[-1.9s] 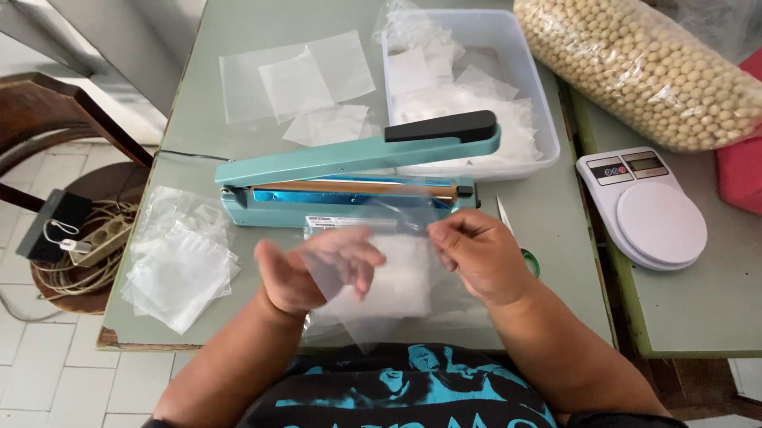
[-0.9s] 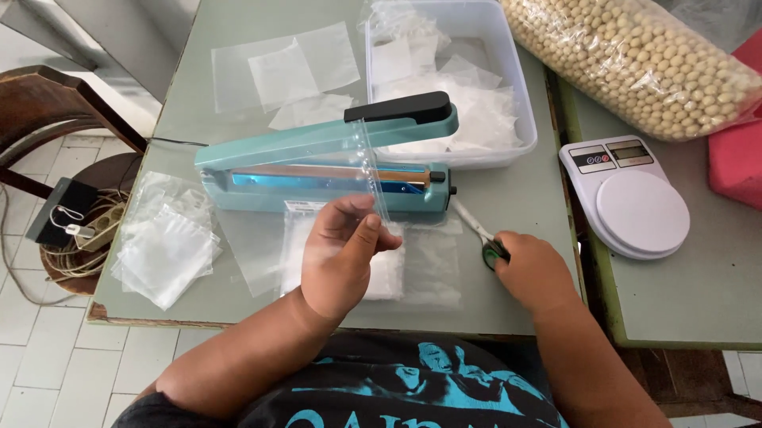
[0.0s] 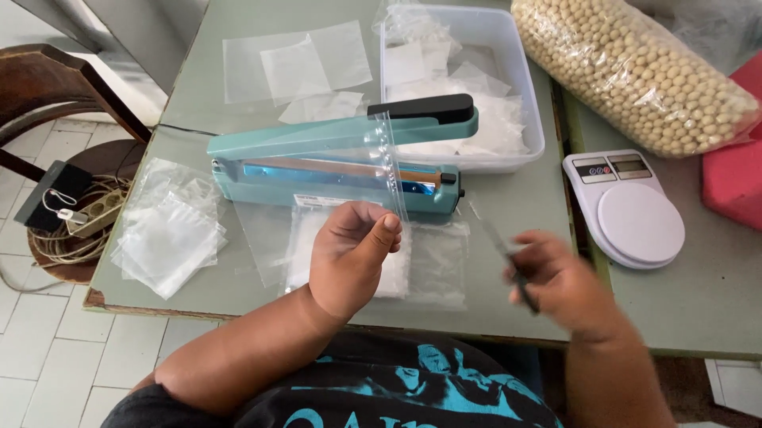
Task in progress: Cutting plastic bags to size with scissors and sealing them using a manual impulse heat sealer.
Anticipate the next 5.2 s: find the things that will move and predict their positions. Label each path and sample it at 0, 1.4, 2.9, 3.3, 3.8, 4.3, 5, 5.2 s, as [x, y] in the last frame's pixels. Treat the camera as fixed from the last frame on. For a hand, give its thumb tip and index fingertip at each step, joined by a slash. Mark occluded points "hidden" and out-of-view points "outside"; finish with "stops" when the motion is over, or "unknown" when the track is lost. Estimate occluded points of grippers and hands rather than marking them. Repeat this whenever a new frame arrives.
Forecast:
green-handled scissors: [510, 262] [428, 292] [429, 294] [429, 292] [437, 295] [431, 293] stops
clear plastic bag: [319, 196] [337, 214] [345, 218] [343, 217] [344, 216] [345, 218] stops
left hand: [390, 220]/[389, 226] [413, 239]/[410, 241] [420, 245]/[411, 242] [422, 243]/[414, 242] [424, 235]/[417, 242] [427, 246]/[417, 243] [425, 256]/[417, 252] [423, 261]/[416, 252]
right hand: [513, 299]/[514, 243] [426, 334]/[411, 287] [410, 343]/[415, 298] [411, 342]/[415, 292] [439, 349]/[413, 293] [416, 342]/[417, 303] [414, 340]/[414, 296] [410, 344]/[412, 295]

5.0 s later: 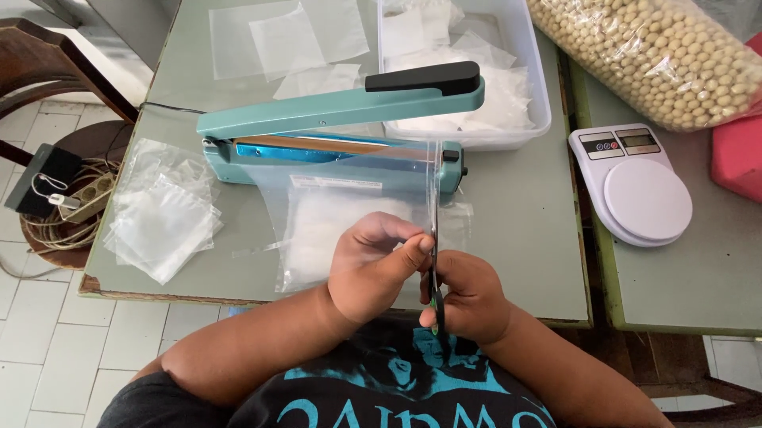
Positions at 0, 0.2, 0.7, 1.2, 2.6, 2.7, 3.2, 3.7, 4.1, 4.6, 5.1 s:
green-handled scissors: [435, 276] [434, 276] [435, 292] [458, 307] [461, 304] [461, 304] [461, 304] [457, 305] [452, 303] [445, 301] [442, 302]
clear plastic bag: [348, 204] [347, 205] [380, 268] [409, 283] [387, 305] [387, 306] [388, 307] [387, 305] [386, 305] [383, 308] [383, 313]
left hand: [427, 239]/[419, 235] [425, 244]/[417, 235] [121, 239]/[311, 185] [352, 293]/[393, 224] [398, 250]/[395, 271] [398, 253]/[397, 272] [398, 253]/[395, 269] [395, 251]/[394, 267] [394, 254]/[388, 273] [394, 260]/[393, 273] [397, 267]/[395, 277]
right hand: [416, 325]/[415, 280] [412, 329]/[414, 279] [445, 349]/[425, 296] [475, 350]/[437, 310] [481, 351]/[448, 315] [481, 351]/[450, 314] [485, 355]/[451, 308] [476, 355]/[447, 310] [467, 350]/[443, 319] [458, 346]/[444, 322] [455, 354]/[435, 316]

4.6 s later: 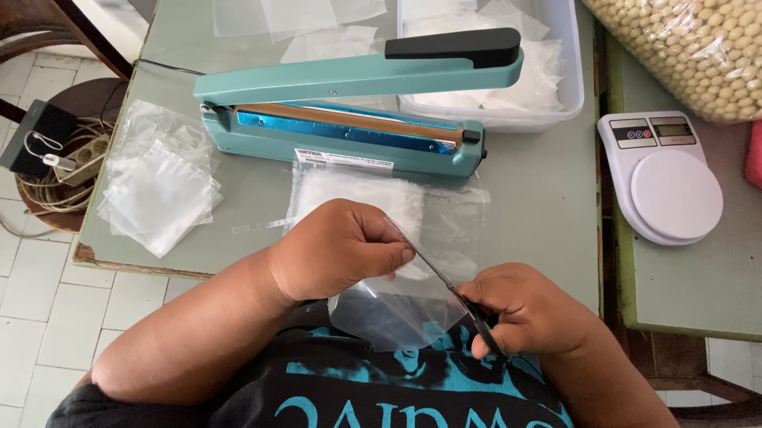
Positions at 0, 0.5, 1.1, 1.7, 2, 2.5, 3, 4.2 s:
green-handled scissors: [460, 297] [455, 298] [453, 299] [444, 297] [443, 296] [441, 294] [438, 284] [521, 208]
clear plastic bag: [393, 301] [392, 306] [391, 318] [386, 326] [388, 326] [386, 327] [382, 322] [349, 196]
left hand: [407, 250]/[404, 263] [410, 258]/[407, 269] [410, 259]/[400, 288] [410, 271]/[404, 292] [402, 257]/[416, 281] [397, 256]/[401, 289] [397, 255]/[400, 290] [325, 175]/[326, 168]
right hand: [473, 348]/[456, 317] [468, 355]/[446, 311] [471, 358]/[445, 310] [464, 358]/[442, 304] [464, 357]/[439, 306] [463, 355]/[438, 296] [458, 346]/[434, 297] [523, 235]/[521, 216]

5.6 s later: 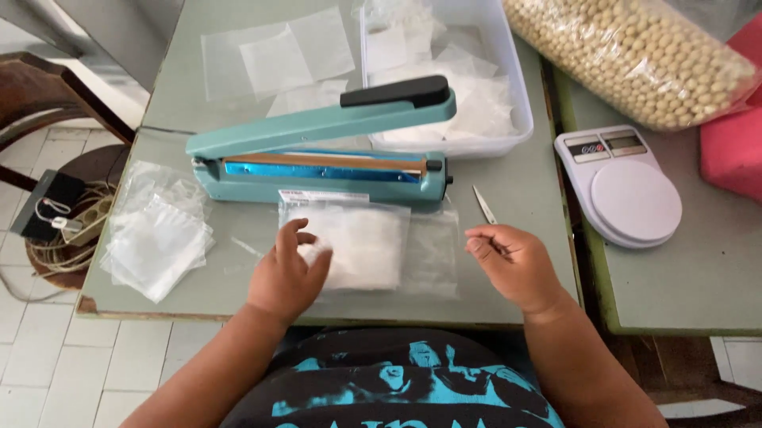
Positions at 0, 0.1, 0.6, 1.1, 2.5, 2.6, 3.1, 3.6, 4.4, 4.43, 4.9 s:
clear plastic bag: hidden hidden hidden hidden [510, 141] [444, 176] [388, 237] [358, 159] [353, 193] [353, 195] [359, 210]
left hand: [326, 255]/[305, 222] [339, 279]/[319, 227] [335, 308]/[320, 254] [328, 292]/[316, 265] [308, 267]/[303, 226] [307, 264]/[305, 186] [326, 205]/[358, 210] [270, 142]/[307, 144] [283, 156]/[313, 167] [289, 160]/[316, 169] [317, 184]/[336, 196]
right hand: [471, 239]/[467, 234] [479, 222]/[474, 218] [453, 74]/[457, 73] [439, 59]/[467, 47] [498, 133]/[470, 77] [484, 173]/[459, 132] [443, 224]/[442, 118] [425, 242]/[411, 192] [417, 248]/[407, 198] [418, 244]/[407, 198] [411, 186]/[403, 177]

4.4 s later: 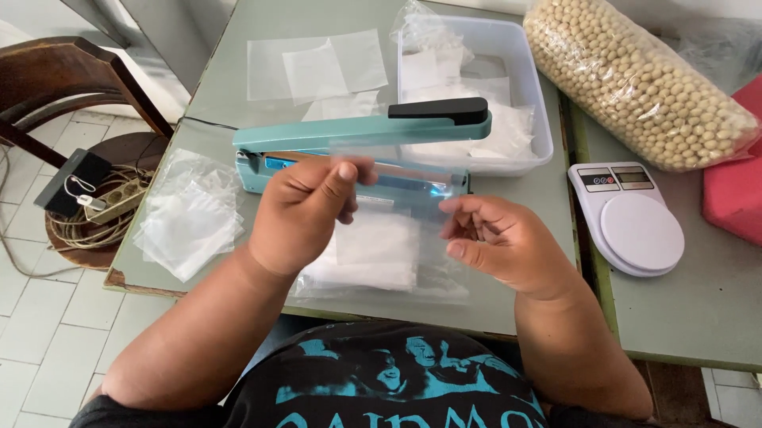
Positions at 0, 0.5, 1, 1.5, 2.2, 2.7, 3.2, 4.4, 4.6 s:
clear plastic bag: [399, 199] [397, 214] [382, 184] [379, 181] [375, 184] [374, 192] stops
teal impulse heat sealer: [357, 152] [357, 152] [357, 152] [357, 152] [357, 152] [353, 120] [353, 151] [353, 157] [353, 158]
left hand: [352, 160]/[370, 172] [363, 186]/[377, 198] [351, 175]/[364, 184] [351, 174]/[361, 184] [348, 189]/[364, 199] [343, 186]/[361, 200] [342, 186]/[354, 200] stops
right hand: [451, 249]/[443, 206] [446, 196]/[438, 188] [415, 166]/[413, 177] [401, 173]/[391, 166] [399, 139]/[398, 140] [447, 150]/[466, 112] [438, 163]/[449, 146] [439, 174]/[443, 153] [438, 175]/[443, 155]

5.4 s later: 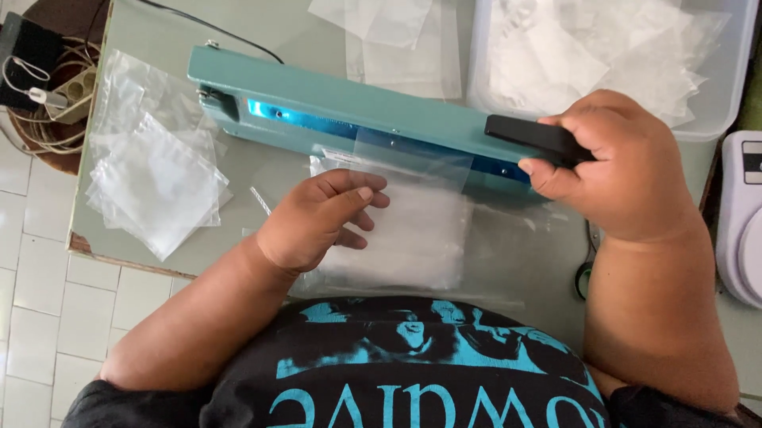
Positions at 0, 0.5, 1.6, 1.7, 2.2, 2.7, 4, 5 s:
teal impulse heat sealer: [387, 128] [388, 127] [389, 127] [390, 126] [385, 127] [385, 126] [411, 113] [411, 113]
left hand: [366, 192]/[384, 187] [350, 249]/[363, 216] [343, 239]/[351, 221] [342, 238]/[352, 221] [338, 237]/[353, 222] [374, 168]/[376, 165] [379, 153]/[385, 167] [374, 165]/[382, 175]
right hand: [530, 165]/[556, 140] [526, 163]/[552, 140] [525, 162]/[553, 148] [524, 162]/[552, 146] [522, 163]/[542, 127] [516, 155]/[542, 128] [485, 174]/[479, 213] [476, 173]/[462, 188]

